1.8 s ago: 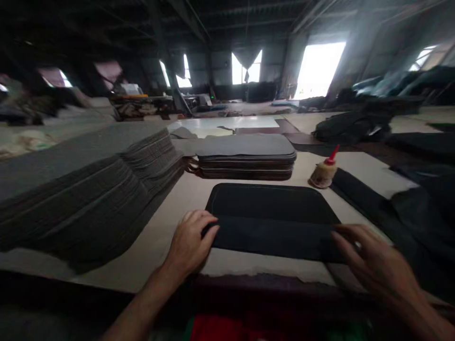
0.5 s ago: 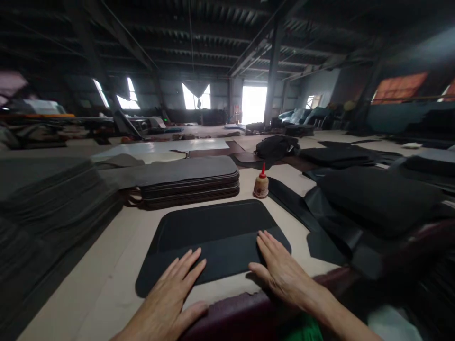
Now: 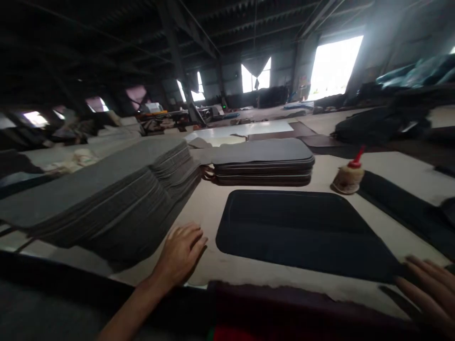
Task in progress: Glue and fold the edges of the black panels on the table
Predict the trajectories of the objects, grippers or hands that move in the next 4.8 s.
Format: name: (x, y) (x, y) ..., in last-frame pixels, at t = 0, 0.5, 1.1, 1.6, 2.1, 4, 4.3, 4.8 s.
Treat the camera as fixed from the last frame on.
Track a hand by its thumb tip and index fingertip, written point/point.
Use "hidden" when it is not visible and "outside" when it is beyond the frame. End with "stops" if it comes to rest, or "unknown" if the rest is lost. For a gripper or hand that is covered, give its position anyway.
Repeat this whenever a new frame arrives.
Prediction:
glue bottle with red nozzle: (349, 177) (349, 177) (349, 177) (349, 177) (349, 177) (327, 181) (284, 212) (245, 226)
left hand: (207, 241)/(207, 235) (249, 263)/(252, 244) (241, 292)/(241, 252) (248, 270)/(243, 237) (216, 254)/(213, 237) unknown

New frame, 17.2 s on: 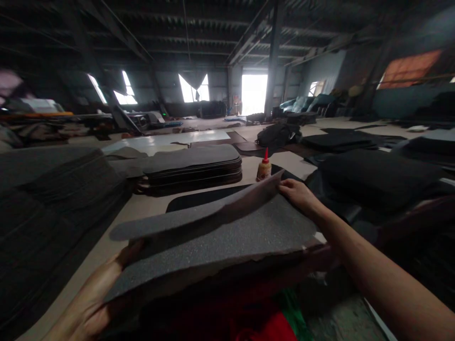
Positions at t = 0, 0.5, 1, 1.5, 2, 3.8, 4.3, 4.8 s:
grey felt panel: (213, 232) (212, 215) (214, 215) (215, 220) (215, 222) (231, 218) stops
right hand: (276, 186)/(277, 190) (269, 179)/(268, 180) (271, 189)/(270, 190) (269, 193)/(269, 195) (270, 196)/(272, 197) unknown

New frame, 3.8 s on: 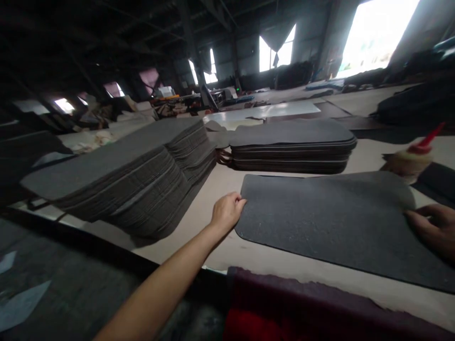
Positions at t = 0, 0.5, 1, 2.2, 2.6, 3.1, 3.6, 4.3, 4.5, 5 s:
grey felt panel: (323, 218) (326, 219) (327, 220) (310, 215) stops
left hand: (244, 201)/(241, 206) (241, 203)/(251, 199) (320, 223)/(321, 215) (304, 198)/(292, 179) (319, 214)/(315, 193) stops

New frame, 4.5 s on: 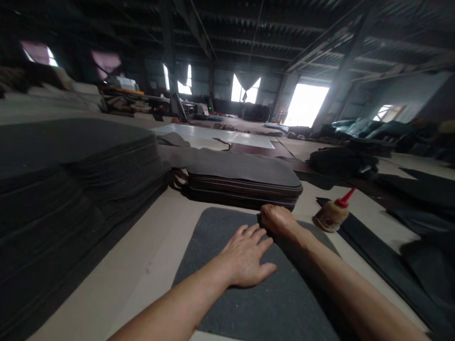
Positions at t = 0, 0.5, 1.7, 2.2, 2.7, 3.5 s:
left hand: (278, 269)/(274, 241) (278, 270)/(273, 241) (276, 270)/(273, 242) (265, 258)/(262, 238) (251, 255)/(249, 239) (228, 320)/(233, 273)
right hand: (265, 214)/(264, 216) (281, 217)/(272, 213) outside/(118, 276) unknown

